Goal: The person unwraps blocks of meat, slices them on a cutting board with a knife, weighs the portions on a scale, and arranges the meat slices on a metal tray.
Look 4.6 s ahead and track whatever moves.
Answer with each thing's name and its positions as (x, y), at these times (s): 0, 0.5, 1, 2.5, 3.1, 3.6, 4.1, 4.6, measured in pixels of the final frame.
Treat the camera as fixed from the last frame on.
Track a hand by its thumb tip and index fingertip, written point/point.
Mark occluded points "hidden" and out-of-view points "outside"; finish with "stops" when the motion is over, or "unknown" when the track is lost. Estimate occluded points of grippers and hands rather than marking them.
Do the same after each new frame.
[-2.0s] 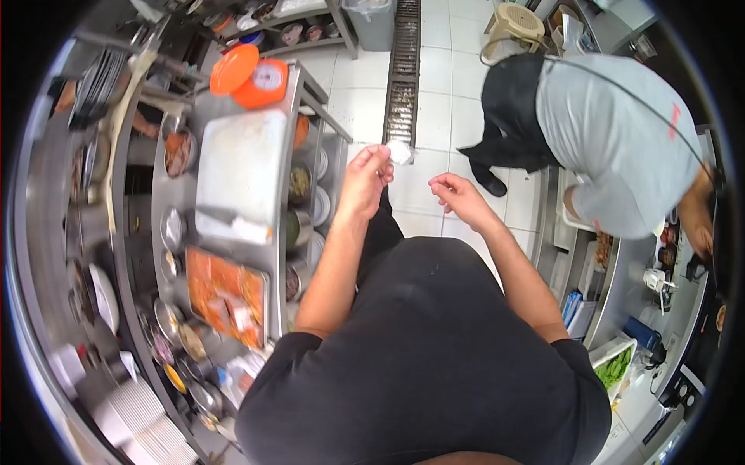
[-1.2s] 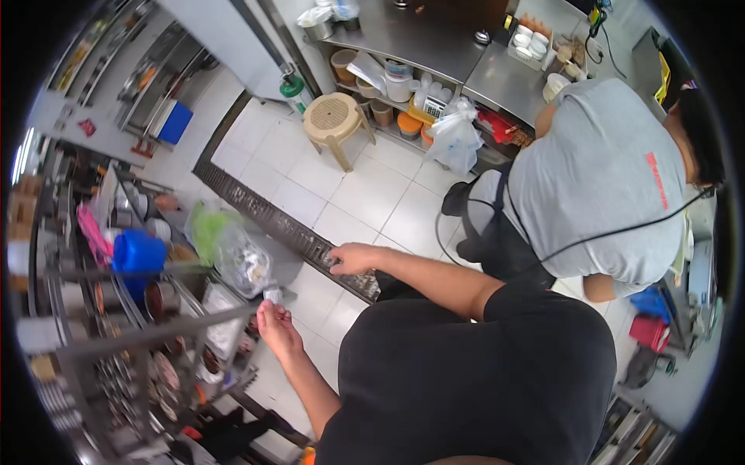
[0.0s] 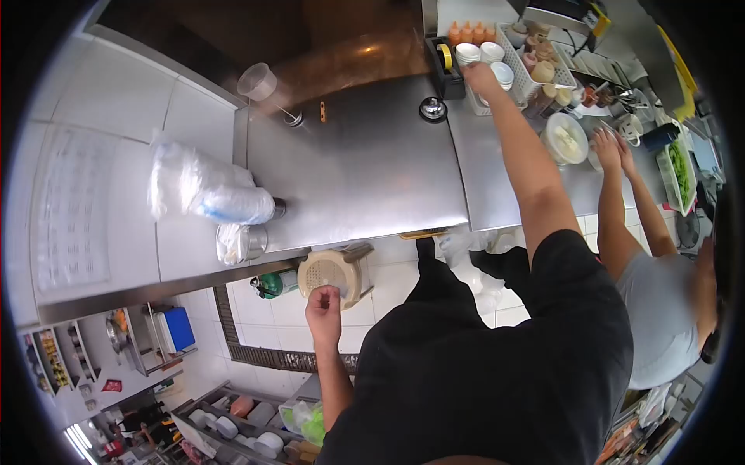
small white paper label: (340, 291) (356, 232) (363, 212) (349, 211) (332, 221) (318, 224) (321, 217) (331, 223)
strip of clear tape: hidden hidden (467, 88) (449, 103) (459, 109) (448, 103) (458, 119) (451, 102)
left hand: (335, 288)/(335, 291) (350, 228)/(349, 231) (355, 212)/(354, 215) (341, 206)/(341, 208) (320, 215)/(320, 217) (308, 218)/(309, 221) (310, 215)/(311, 216) (322, 219)/(321, 221)
right hand: (458, 65)/(464, 67) (447, 61)/(452, 66) (467, 100)/(473, 110) (438, 128)/(442, 131) (459, 135)/(464, 136) (432, 129)/(438, 128) (457, 141)/(459, 143) (455, 132)/(459, 137)

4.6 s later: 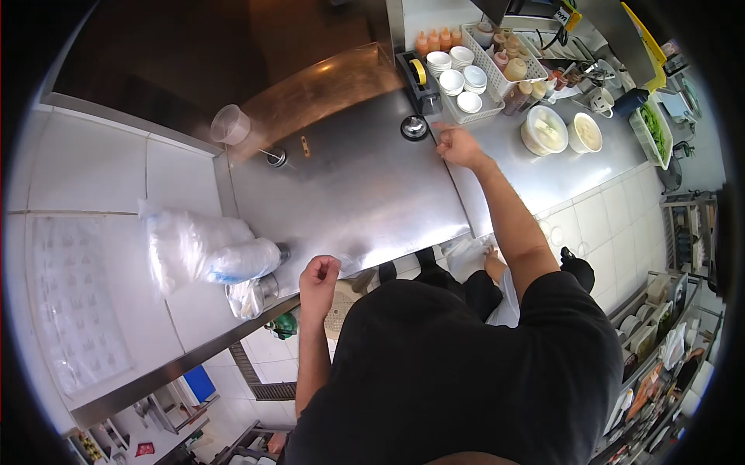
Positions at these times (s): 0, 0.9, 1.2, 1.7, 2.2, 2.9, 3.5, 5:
small white paper label: (347, 264) (353, 274) (349, 278) (337, 274) (429, 263) (432, 246) (526, 373) outside
strip of clear tape: (434, 117) hidden hidden hidden hidden (398, 232) (537, 381) outside
left hand: (337, 263)/(337, 264) (344, 274)/(343, 276) (339, 278)/(339, 280) (327, 276)/(330, 276) (417, 253)/(424, 254) (417, 238)/(425, 237) (524, 361)/(527, 363) outside
right hand: (443, 147)/(448, 151) (430, 119)/(433, 119) (431, 130)/(434, 133) (439, 109)/(440, 115) (383, 136)/(394, 140) (392, 205)/(405, 210) (536, 390)/(540, 393) outside

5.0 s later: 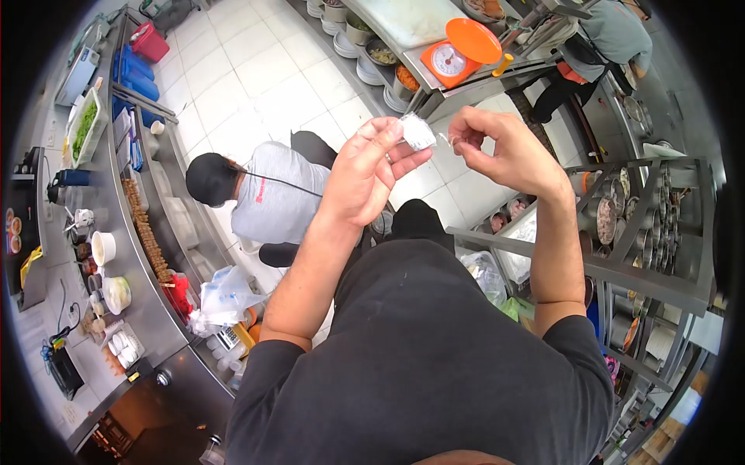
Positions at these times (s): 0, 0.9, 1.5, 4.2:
small white paper label: (418, 133) outside outside outside
strip of clear tape: (442, 137) outside outside hidden
left hand: (388, 127)/(401, 126) outside outside outside
right hand: (461, 149)/(459, 138) (477, 2)/(473, 4) outside outside

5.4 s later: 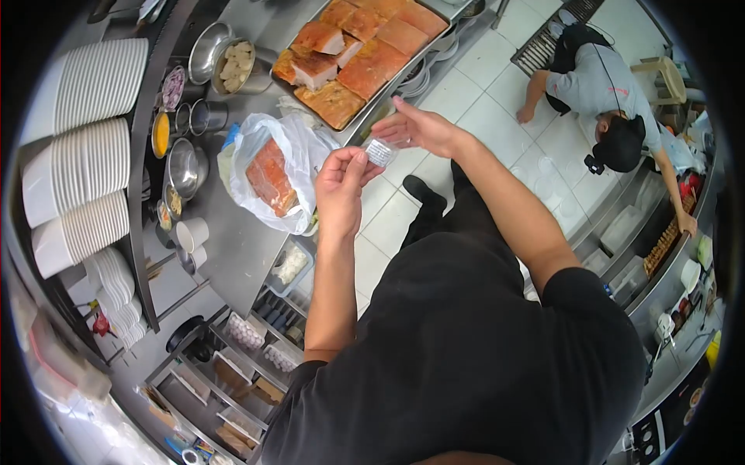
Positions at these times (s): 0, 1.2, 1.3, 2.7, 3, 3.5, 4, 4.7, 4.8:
small white paper label: (380, 152) (389, 89) (388, 89) (391, 95) stops
strip of clear tape: (388, 146) (394, 86) (393, 86) (394, 93) stops
left hand: (360, 154)/(365, 152) (383, 101)/(379, 102) (383, 101)/(378, 103) (384, 108)/(379, 112) (384, 106)/(379, 110) (380, 103)/(373, 108) (375, 104)/(364, 115) (374, 111)/(367, 119) (381, 111)/(374, 117)
right hand: (396, 99)/(377, 130) (408, 80)/(407, 78) (406, 79)/(406, 78) (408, 86)/(409, 84) (409, 85)/(411, 81) (407, 81)/(411, 80) (409, 77)/(416, 79) (419, 79)/(428, 75) (423, 78)/(430, 77)

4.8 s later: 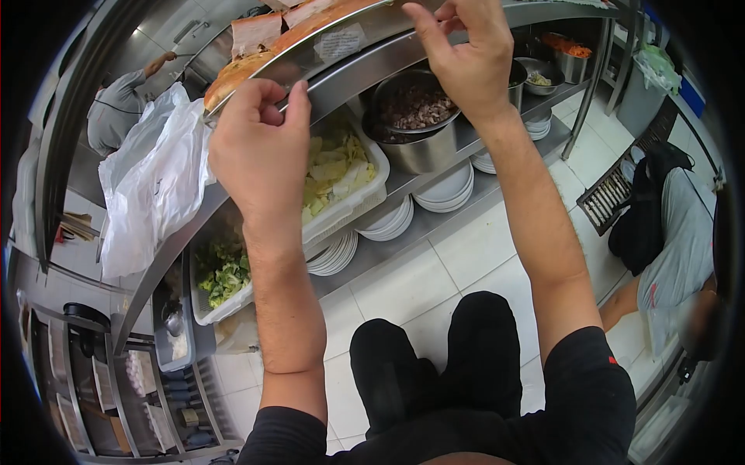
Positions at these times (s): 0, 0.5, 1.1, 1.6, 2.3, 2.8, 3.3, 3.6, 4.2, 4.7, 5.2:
small white paper label: (340, 43) (351, 36) (351, 35) (342, 40) (340, 45) (328, 47) (323, 50) (337, 44) stops
strip of clear tape: (347, 40) (359, 33) (359, 32) (347, 39) (344, 44) (326, 48) (320, 52) hidden hidden hidden (339, 45)
metal tray of pork blocks: (312, 33) (312, 33) (312, 33) (330, 27) (320, 39) (296, 49) (285, 55) (283, 59) (280, 61) (292, 52) (295, 51)
left hand: (304, 90)/(285, 101) (357, 51)/(337, 52) (351, 50)/(331, 53) (331, 55)/(297, 46) (319, 60)/(292, 42) (286, 88)/(262, 53) (283, 87)/(250, 54) (287, 87)/(247, 66) (281, 90)/(246, 75) (292, 82)/(251, 73) (308, 78)/(255, 64)
right hand: (418, 5)/outside outside/(438, 2) outside/(437, 4) outside/(468, 6) (391, 33)/(386, 31) (344, 55)/(334, 56) (329, 62)/(333, 58) (328, 72)/(329, 67) (321, 71)/(322, 78) (320, 79)/(320, 87) (348, 64)/(353, 72)

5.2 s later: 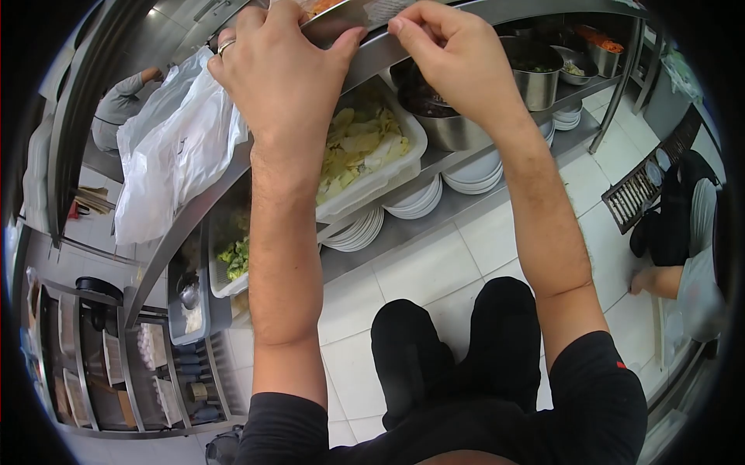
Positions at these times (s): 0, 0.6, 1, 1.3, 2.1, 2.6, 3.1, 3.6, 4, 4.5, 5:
small white paper label: (388, 9) (388, 9) (388, 9) (388, 9) (388, 9) (417, 18) hidden hidden hidden hidden hidden
metal tray of pork blocks: (340, 12) (345, 9) outside outside outside outside outside outside outside stops
left hand: (356, 37)/(299, 19) (344, 39)/(309, 18) (276, 63)/(250, 21) (284, 60)/(235, 49) (222, 29)/(218, 65) (227, 46)/(210, 71) (223, 45)/(289, 47) (224, 45)/(288, 74) (119, 231)/(130, 229) (123, 145)/(126, 161) (153, 173)/(169, 188)
right hand: (403, 24)/(405, 33) (443, 49)/(444, 54) outside outside outside outside outside outside (585, 156)/(587, 134) outside outside

